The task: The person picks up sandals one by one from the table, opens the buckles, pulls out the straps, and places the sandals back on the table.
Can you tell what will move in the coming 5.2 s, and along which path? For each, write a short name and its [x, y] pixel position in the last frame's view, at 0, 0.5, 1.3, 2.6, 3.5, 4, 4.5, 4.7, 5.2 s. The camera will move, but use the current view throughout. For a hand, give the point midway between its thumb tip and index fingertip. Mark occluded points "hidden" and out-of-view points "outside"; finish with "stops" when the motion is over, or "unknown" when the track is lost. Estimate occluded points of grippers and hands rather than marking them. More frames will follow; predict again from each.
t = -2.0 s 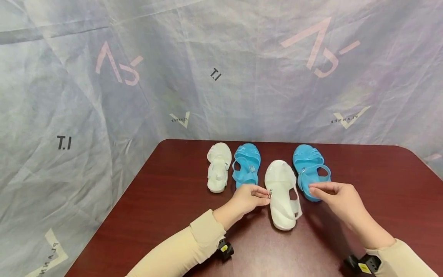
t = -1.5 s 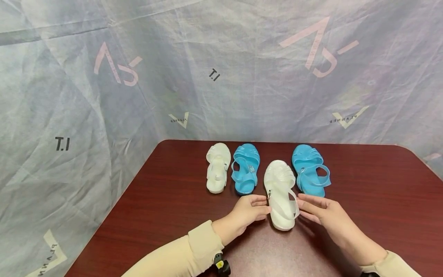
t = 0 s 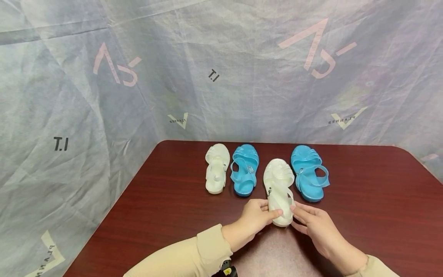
white sandal: [279, 192] [279, 189] [279, 186] [276, 178] [275, 173] [274, 170] [274, 170] [274, 169] [276, 166]
left hand: [282, 209] [282, 207] [283, 204] [281, 196] [279, 188] [278, 185] [278, 185] [278, 184] [273, 170]
right hand: [291, 205] [291, 202] [291, 199] [289, 189] unknown

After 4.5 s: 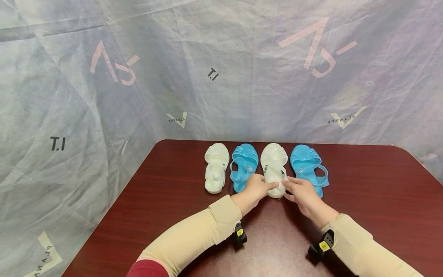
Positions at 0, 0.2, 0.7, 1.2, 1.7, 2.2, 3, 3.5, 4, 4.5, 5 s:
blue sandal: [307, 171] [307, 171] [307, 171] [307, 171] [307, 171] [307, 171] [309, 172] [309, 172] [309, 174] [310, 177] [311, 179]
left hand: [277, 185] [277, 184] [273, 170] unknown
right hand: [285, 179] [286, 179] [292, 170] [299, 164] [310, 162] [325, 162] [326, 180] [325, 181] [325, 183] [327, 186] [327, 189]

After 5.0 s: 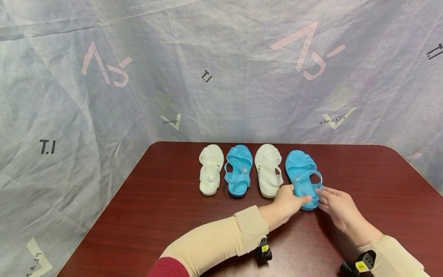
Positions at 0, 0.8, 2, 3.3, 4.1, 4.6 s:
blue sandal: [303, 179] [305, 184] [308, 192] [311, 200] stops
left hand: [305, 193] [305, 197] [310, 209] [317, 221] [304, 210] [301, 210]
right hand: [319, 188] [322, 193] [326, 202] [330, 211] [318, 186] [305, 201]

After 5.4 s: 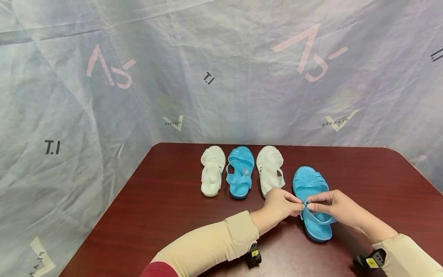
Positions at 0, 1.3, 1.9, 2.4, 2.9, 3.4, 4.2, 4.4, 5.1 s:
left hand: [305, 207] [306, 203] [310, 198] [312, 194] [306, 205] [308, 206] [306, 205] stops
right hand: [308, 204] [307, 204] [307, 208] [307, 209] [307, 207] [308, 204] [312, 205] [315, 205] [335, 206]

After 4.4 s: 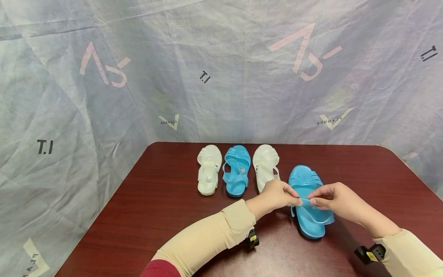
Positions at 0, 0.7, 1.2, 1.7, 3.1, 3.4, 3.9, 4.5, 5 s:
blue sandal: [308, 201] [308, 201] [308, 201] [308, 201] [307, 199] [306, 197] [306, 193] [304, 186] [303, 180]
left hand: [301, 202] [298, 202] [297, 202] [297, 206] [309, 216] [308, 214] [306, 209] [305, 199] [303, 192]
right hand: [310, 202] [329, 203] [347, 198] [341, 194] [326, 217] [325, 214] [324, 209] [322, 200] [321, 192]

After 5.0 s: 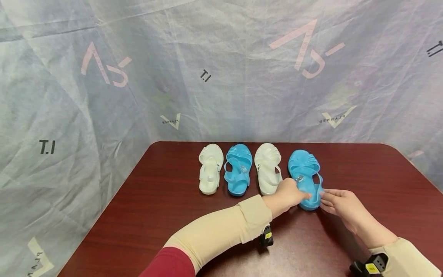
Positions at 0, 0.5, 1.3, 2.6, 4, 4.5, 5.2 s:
blue sandal: [305, 179] [304, 175] [304, 172] stops
left hand: [306, 191] [305, 188] [305, 184] [276, 159] [231, 169] [231, 172] [231, 175]
right hand: [324, 192] [323, 188] [321, 184] [307, 161] [245, 175] [244, 176] [245, 179]

